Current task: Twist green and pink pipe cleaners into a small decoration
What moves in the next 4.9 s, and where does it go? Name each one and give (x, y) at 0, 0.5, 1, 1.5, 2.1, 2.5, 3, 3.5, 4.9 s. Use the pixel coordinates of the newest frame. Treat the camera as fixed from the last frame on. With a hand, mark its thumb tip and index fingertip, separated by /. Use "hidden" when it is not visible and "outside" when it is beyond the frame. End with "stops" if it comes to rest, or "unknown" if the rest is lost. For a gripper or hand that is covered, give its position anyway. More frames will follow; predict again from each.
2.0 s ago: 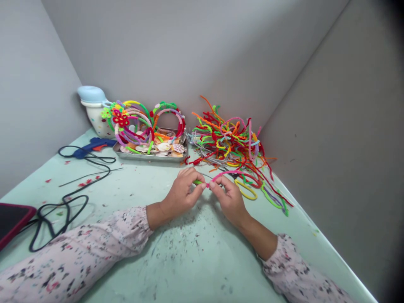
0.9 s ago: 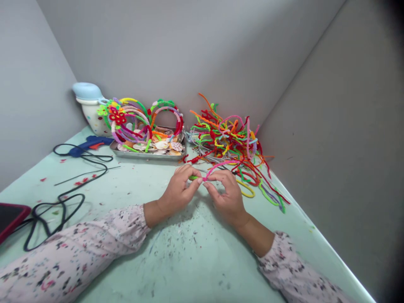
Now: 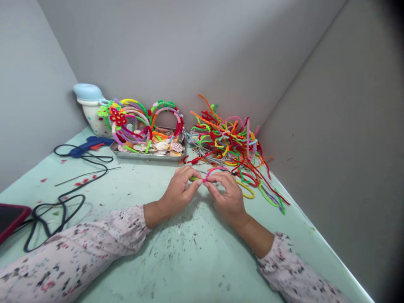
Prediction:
right hand: (208, 183)/(207, 180) (207, 183)/(207, 182) (208, 183)/(207, 182) (208, 183)/(208, 184) (210, 182)/(207, 186) (212, 181)/(208, 189) (211, 181)/(208, 190) (211, 181)/(209, 189) (210, 183)/(209, 192)

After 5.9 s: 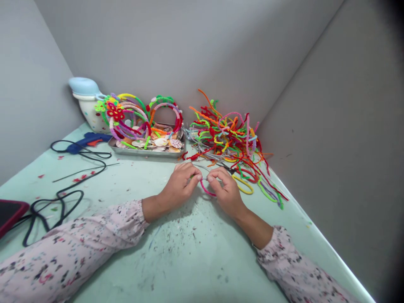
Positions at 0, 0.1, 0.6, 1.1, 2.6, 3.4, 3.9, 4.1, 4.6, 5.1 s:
right hand: (211, 177)/(208, 181) (211, 177)/(208, 181) (211, 178)/(209, 174) (206, 182)/(205, 179) (206, 182)/(201, 176) (206, 181)/(203, 183) (209, 179)/(206, 185) (210, 178)/(209, 184) (210, 178)/(212, 186) (209, 177)/(209, 180)

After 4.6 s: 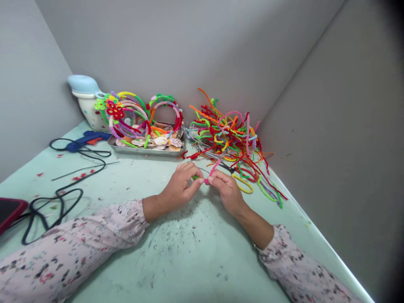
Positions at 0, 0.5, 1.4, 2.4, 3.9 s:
right hand: (210, 177)/(212, 186) (210, 176)/(209, 179) (208, 178)/(208, 175) (208, 178)/(206, 176) (210, 178)/(207, 179)

